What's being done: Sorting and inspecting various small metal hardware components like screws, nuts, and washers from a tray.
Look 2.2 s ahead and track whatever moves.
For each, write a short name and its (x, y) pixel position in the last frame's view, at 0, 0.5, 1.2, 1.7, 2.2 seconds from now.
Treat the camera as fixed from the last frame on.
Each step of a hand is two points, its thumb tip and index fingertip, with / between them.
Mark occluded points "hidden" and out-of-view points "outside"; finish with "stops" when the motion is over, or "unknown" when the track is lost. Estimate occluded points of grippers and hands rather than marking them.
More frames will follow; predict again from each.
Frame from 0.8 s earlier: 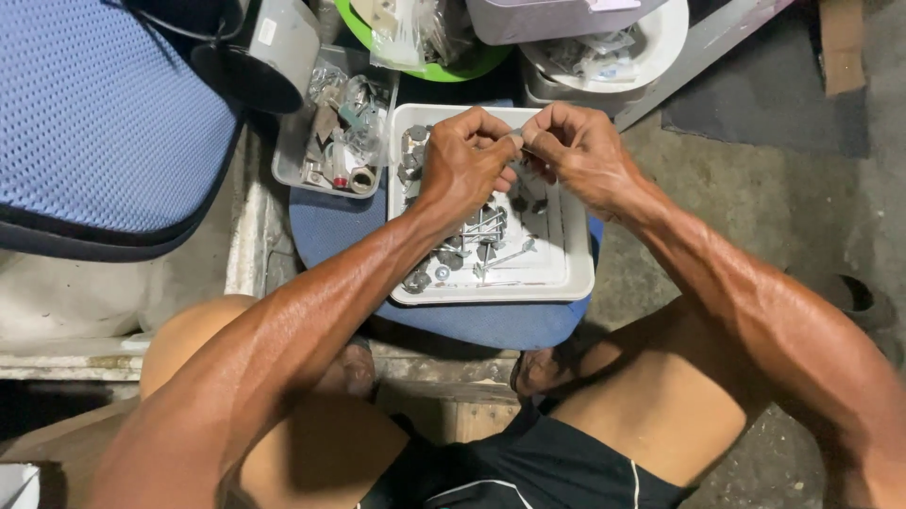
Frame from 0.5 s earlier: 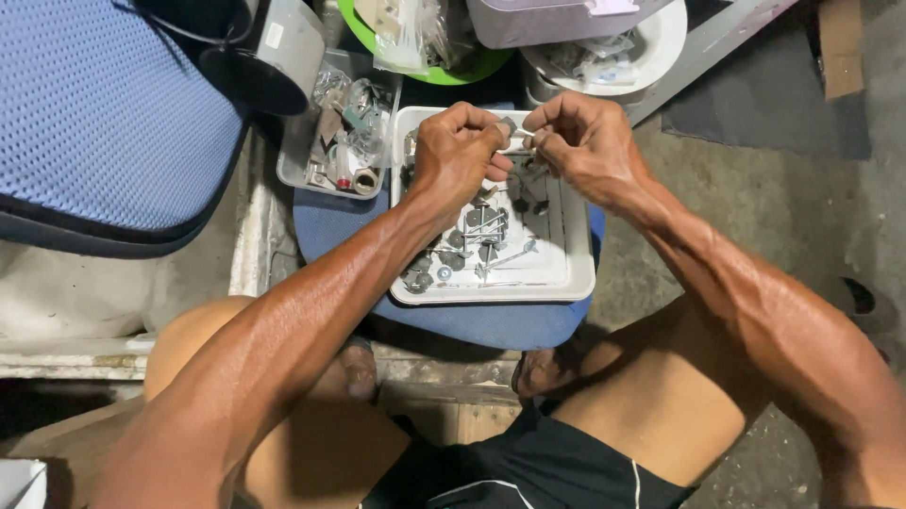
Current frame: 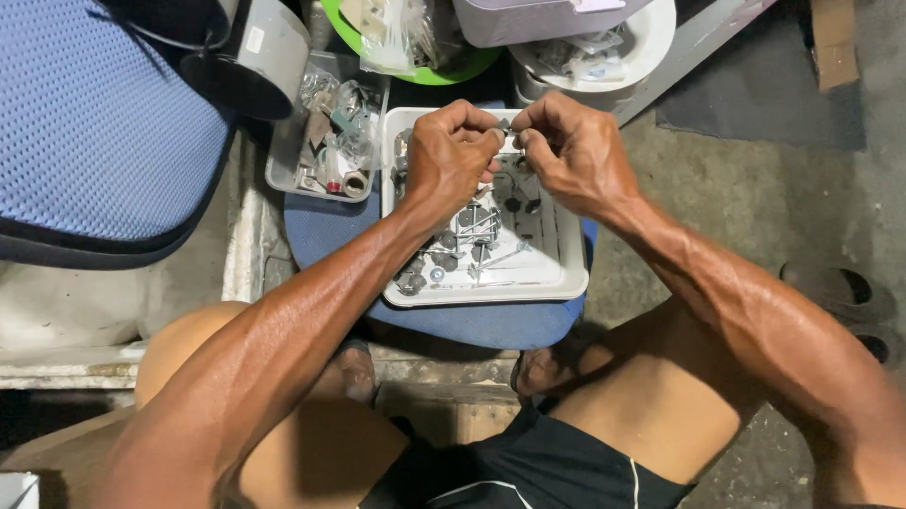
thin silver screw: hidden hidden hidden (482, 198) (498, 168)
left hand: (501, 133)/(499, 130) (497, 130)/(500, 134) (440, 174)/(451, 178) (453, 181)/(454, 182) (477, 149)/(479, 154)
right hand: (532, 129)/(521, 135) (504, 147)/(504, 125) (522, 200)/(512, 191) (506, 237)/(501, 229) (519, 191)/(519, 182)

